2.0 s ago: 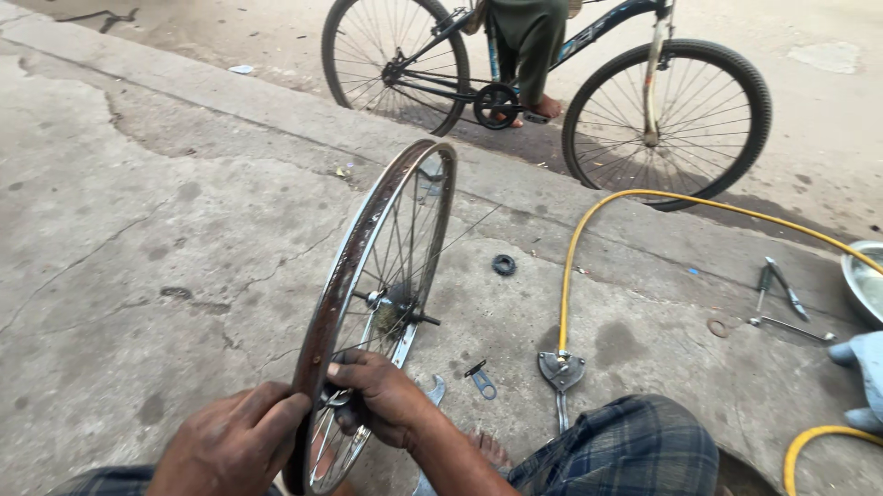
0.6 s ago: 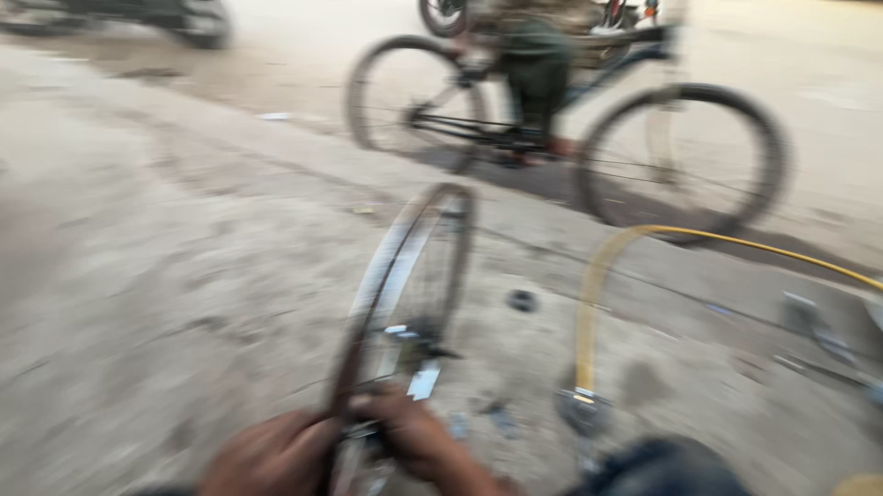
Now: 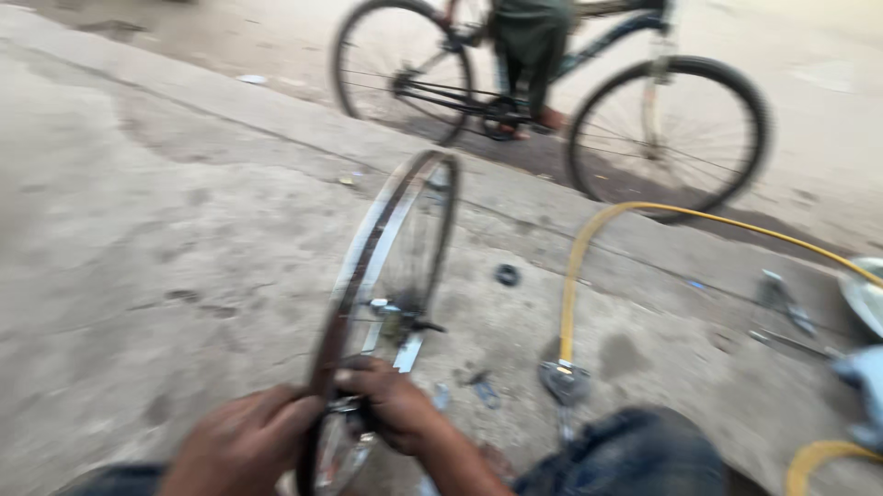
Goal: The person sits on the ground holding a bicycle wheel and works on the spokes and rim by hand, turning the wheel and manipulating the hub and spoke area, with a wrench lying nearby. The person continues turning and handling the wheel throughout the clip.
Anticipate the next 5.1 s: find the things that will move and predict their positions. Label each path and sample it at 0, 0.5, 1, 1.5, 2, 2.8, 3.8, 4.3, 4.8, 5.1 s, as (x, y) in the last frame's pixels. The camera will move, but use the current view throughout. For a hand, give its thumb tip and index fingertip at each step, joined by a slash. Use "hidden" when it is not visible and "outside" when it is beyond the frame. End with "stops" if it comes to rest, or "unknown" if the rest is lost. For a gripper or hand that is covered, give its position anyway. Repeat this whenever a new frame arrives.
round metal spoke key: (345, 404) (345, 407) (353, 395) (363, 383) (363, 380) (368, 384) (368, 384) (365, 392) (359, 402) (356, 403)
left hand: (301, 442)/(312, 402) (297, 435)/(310, 406) (310, 422)/(316, 398) (323, 397)/(321, 387) (328, 391)/(321, 382) (333, 394)/(328, 381) (337, 398)/(329, 384) (328, 410)/(327, 395) (293, 407)/(286, 389) (234, 376)/(243, 377)
right hand: (341, 372)/(330, 373) (341, 374)/(329, 380) (347, 366)/(331, 369) (358, 357)/(341, 358) (360, 354)/(344, 355) (363, 356)/(347, 357) (364, 357)/(348, 358) (356, 363)/(339, 365) (353, 372)/(340, 372) (350, 374)/(340, 377)

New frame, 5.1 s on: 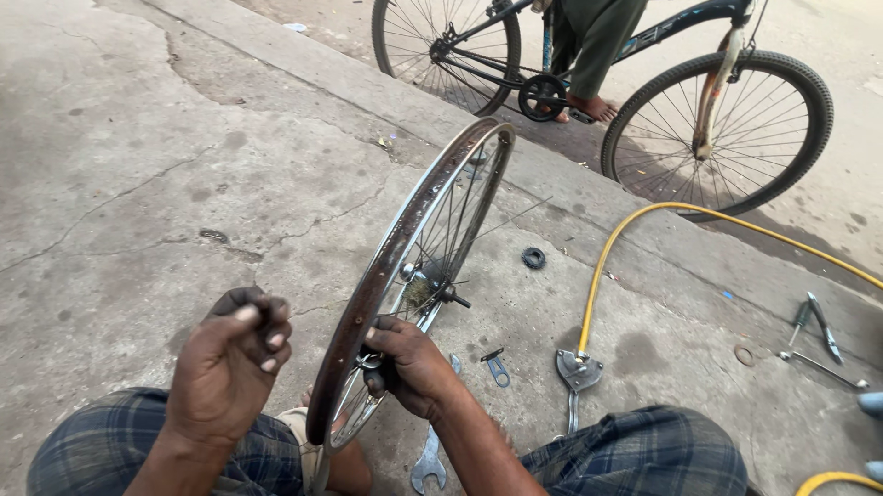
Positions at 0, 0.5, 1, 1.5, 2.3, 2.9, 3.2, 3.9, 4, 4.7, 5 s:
rusty spoked bicycle wheel without tire: (414, 281) (404, 285) (388, 247) (383, 253) (310, 220) (284, 184) (271, 196) (270, 210) (266, 217) (310, 232) (315, 244)
round metal spoke key: (368, 360) (351, 378) (453, 258) (580, 107) hidden hidden hidden hidden hidden hidden hidden
left hand: (249, 312)/(259, 314) (386, 281)/(347, 258) (351, 227)/(326, 234) (346, 231)/(321, 239) (270, 185)/(239, 184) (258, 148)/(246, 155) (227, 129)/(244, 151) (239, 145)/(249, 185) (233, 149)/(243, 184) (241, 226)/(250, 228) (242, 229)/(249, 244)
right hand: (365, 329)/(354, 331) (342, 347)/(340, 356) (367, 331)/(356, 313) (598, 96)/(593, 74) (367, 285)/(375, 288) (328, 302)/(354, 304) (230, 264)/(252, 226) (235, 275)/(253, 264) (234, 281)/(250, 264) unknown

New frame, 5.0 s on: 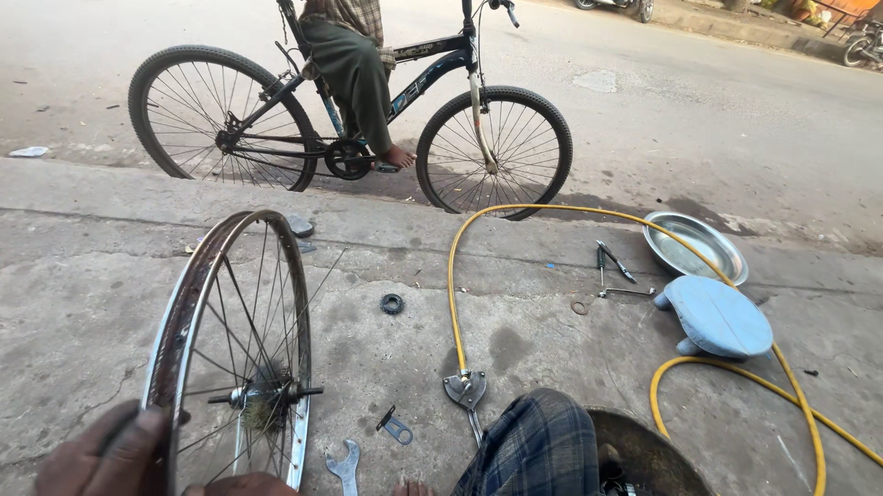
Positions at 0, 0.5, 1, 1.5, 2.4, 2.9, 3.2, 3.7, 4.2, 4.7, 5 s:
rusty spoked bicycle wheel without tire: (235, 386) (231, 422) (192, 406) (181, 411) (197, 390) (193, 390) (200, 401) (207, 400) (227, 386) (220, 411) (220, 423)
left hand: (152, 410)/(159, 421) (201, 397)/(164, 414) (163, 374)/(139, 402) (135, 397)/(104, 421) (137, 386)/(114, 407) (149, 391)/(119, 406) (151, 352)/(128, 383) (149, 329)/(146, 358) (187, 335)/(190, 362) (172, 333)/(176, 339) (162, 359)/(177, 384)

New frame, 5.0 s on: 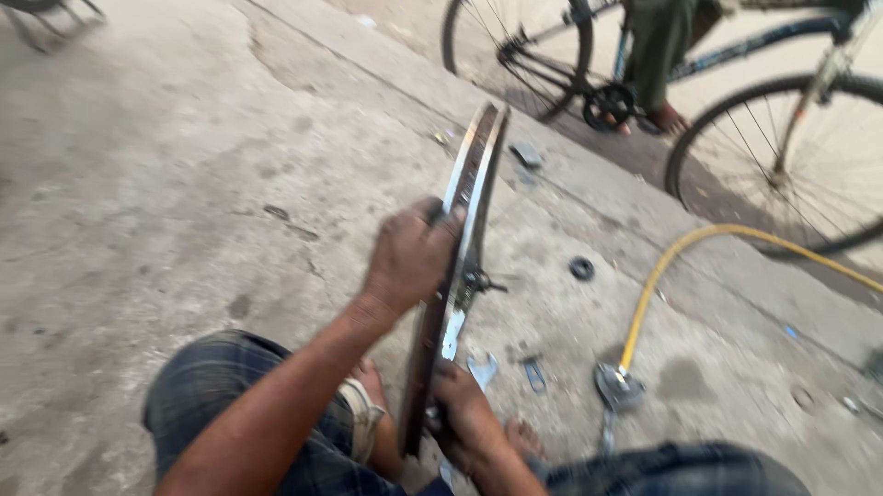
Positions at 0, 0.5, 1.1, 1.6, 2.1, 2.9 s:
round metal spoke key: (433, 411) (419, 412) (414, 410) (407, 397) (418, 386) (415, 385)
left hand: (456, 207)/(449, 233) (444, 199)/(436, 229) (442, 202)/(431, 235) (432, 204)/(419, 230) (447, 218)/(436, 243) (455, 217)/(437, 242)
right hand: (421, 377)/(412, 366) (406, 372)/(400, 368) (401, 374)/(397, 373) (421, 383)/(390, 370) (421, 372)/(401, 366) (405, 385)/(396, 372)

